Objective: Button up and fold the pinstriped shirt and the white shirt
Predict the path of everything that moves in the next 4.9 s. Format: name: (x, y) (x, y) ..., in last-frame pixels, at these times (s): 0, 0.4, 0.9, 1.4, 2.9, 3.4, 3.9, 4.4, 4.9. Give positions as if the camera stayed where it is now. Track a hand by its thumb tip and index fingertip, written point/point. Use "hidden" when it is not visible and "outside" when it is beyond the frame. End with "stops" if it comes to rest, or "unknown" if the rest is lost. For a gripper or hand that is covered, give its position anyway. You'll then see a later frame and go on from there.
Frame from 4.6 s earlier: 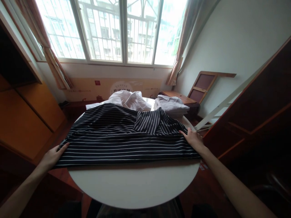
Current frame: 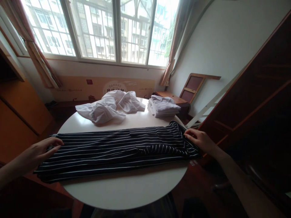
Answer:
black pinstriped shirt: (123, 148) (124, 149) (122, 147) (124, 142) (127, 142) (125, 143) (130, 141) (143, 141) (143, 140)
left hand: (56, 146)/(61, 146) (84, 131)/(85, 131) (81, 130)/(78, 135) (115, 124)/(115, 119) (66, 140)/(66, 144) (60, 147)/(57, 151) (97, 120)/(94, 121) (120, 120)/(121, 122) (129, 152)/(127, 138)
right hand: (185, 134)/(185, 136) (174, 126)/(171, 125) (170, 120)/(172, 121) (144, 117)/(144, 112) (133, 134)/(133, 128) (133, 134)/(133, 128) (134, 133)/(133, 128) (135, 134)/(134, 129) (138, 133)/(131, 126)

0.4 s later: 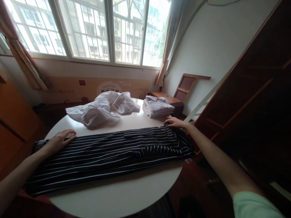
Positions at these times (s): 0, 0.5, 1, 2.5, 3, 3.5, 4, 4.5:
black pinstriped shirt: (118, 153) (116, 151) (118, 145) (121, 145) (119, 145) (124, 144) (138, 143) (137, 142)
left hand: (74, 136)/(75, 135) (71, 134)/(68, 140) (108, 126)/(108, 121) (52, 146)/(54, 151) (46, 155)/(42, 159) (87, 123)/(84, 124) (112, 123)/(115, 125) (123, 156)/(121, 141)
right hand: (168, 126)/(166, 125) (164, 120)/(167, 121) (139, 118)/(138, 113) (128, 136)/(128, 130) (128, 136)/(128, 130) (128, 135)/(128, 130) (129, 136)/(128, 130) (132, 135)/(125, 128)

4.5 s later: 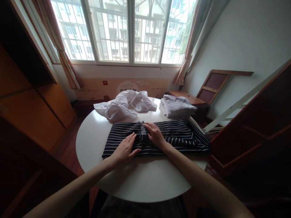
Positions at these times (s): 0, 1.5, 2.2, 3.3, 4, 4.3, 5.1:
left hand: (139, 150)/(138, 136) (131, 126)/(132, 128) (133, 127)/(131, 131) (139, 141)/(138, 142) (113, 118)/(116, 121) (118, 120)/(119, 122) (119, 123)/(119, 122)
right hand: (149, 132)/(143, 125) (147, 144)/(144, 142) (147, 149)/(147, 150) (148, 130)/(148, 131) (142, 141)/(139, 141) (143, 138)/(140, 139) (143, 139)/(142, 140)

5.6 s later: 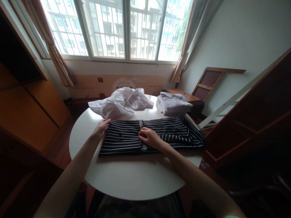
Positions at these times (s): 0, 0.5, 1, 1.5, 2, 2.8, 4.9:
black pinstriped shirt: (153, 135) (152, 135) (153, 134) (153, 134) (153, 135) (153, 136) (129, 137)
left hand: (112, 120)/(111, 121) (110, 119)/(108, 114) (119, 125)/(120, 124) (122, 129)/(121, 124) (114, 128)/(113, 123) (123, 136)/(123, 129) unknown
right hand: (139, 137)/(139, 138) (139, 137)/(139, 138) (139, 137)/(139, 138) (137, 138)/(140, 139) (137, 138)/(140, 138) (138, 139)/(140, 139) (130, 113)/(130, 115)

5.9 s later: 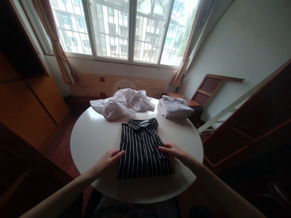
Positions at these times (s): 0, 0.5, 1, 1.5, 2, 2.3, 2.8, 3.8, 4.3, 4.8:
left hand: (125, 154)/(124, 161) (126, 158)/(128, 153) (129, 123)/(128, 123) (127, 119)/(129, 119) (127, 122)/(127, 123) (126, 122)/(127, 123) (125, 121)/(127, 123) (125, 121)/(126, 123) (129, 132)/(121, 123) (127, 168)/(129, 140)
right hand: (158, 148)/(160, 151) (162, 146)/(160, 146) (154, 123)/(155, 124) (155, 121)/(156, 121) (153, 124)/(156, 121) (155, 122)/(159, 119) (156, 135)/(160, 138) (160, 138)/(165, 139) (158, 135)/(161, 140) (161, 150)/(158, 147)

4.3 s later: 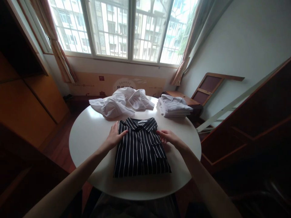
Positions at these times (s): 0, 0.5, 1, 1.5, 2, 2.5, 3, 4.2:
black pinstriped shirt: (141, 147) (143, 144) (143, 133) (143, 137) (143, 140) (142, 140) (142, 139) (142, 138)
left hand: (127, 131)/(119, 122) (125, 166)/(127, 138) (130, 132)/(125, 125) (124, 145)/(125, 134) (124, 151)/(126, 140) (134, 119)/(131, 120) (133, 115)/(131, 117) (131, 114)/(130, 115)
right hand: (156, 133)/(159, 139) (159, 148)/(156, 145) (156, 136)/(155, 135) (159, 148)/(158, 149) (158, 156)/(159, 151) (160, 125)/(161, 124) (155, 121)/(156, 120) (158, 119)/(157, 119)

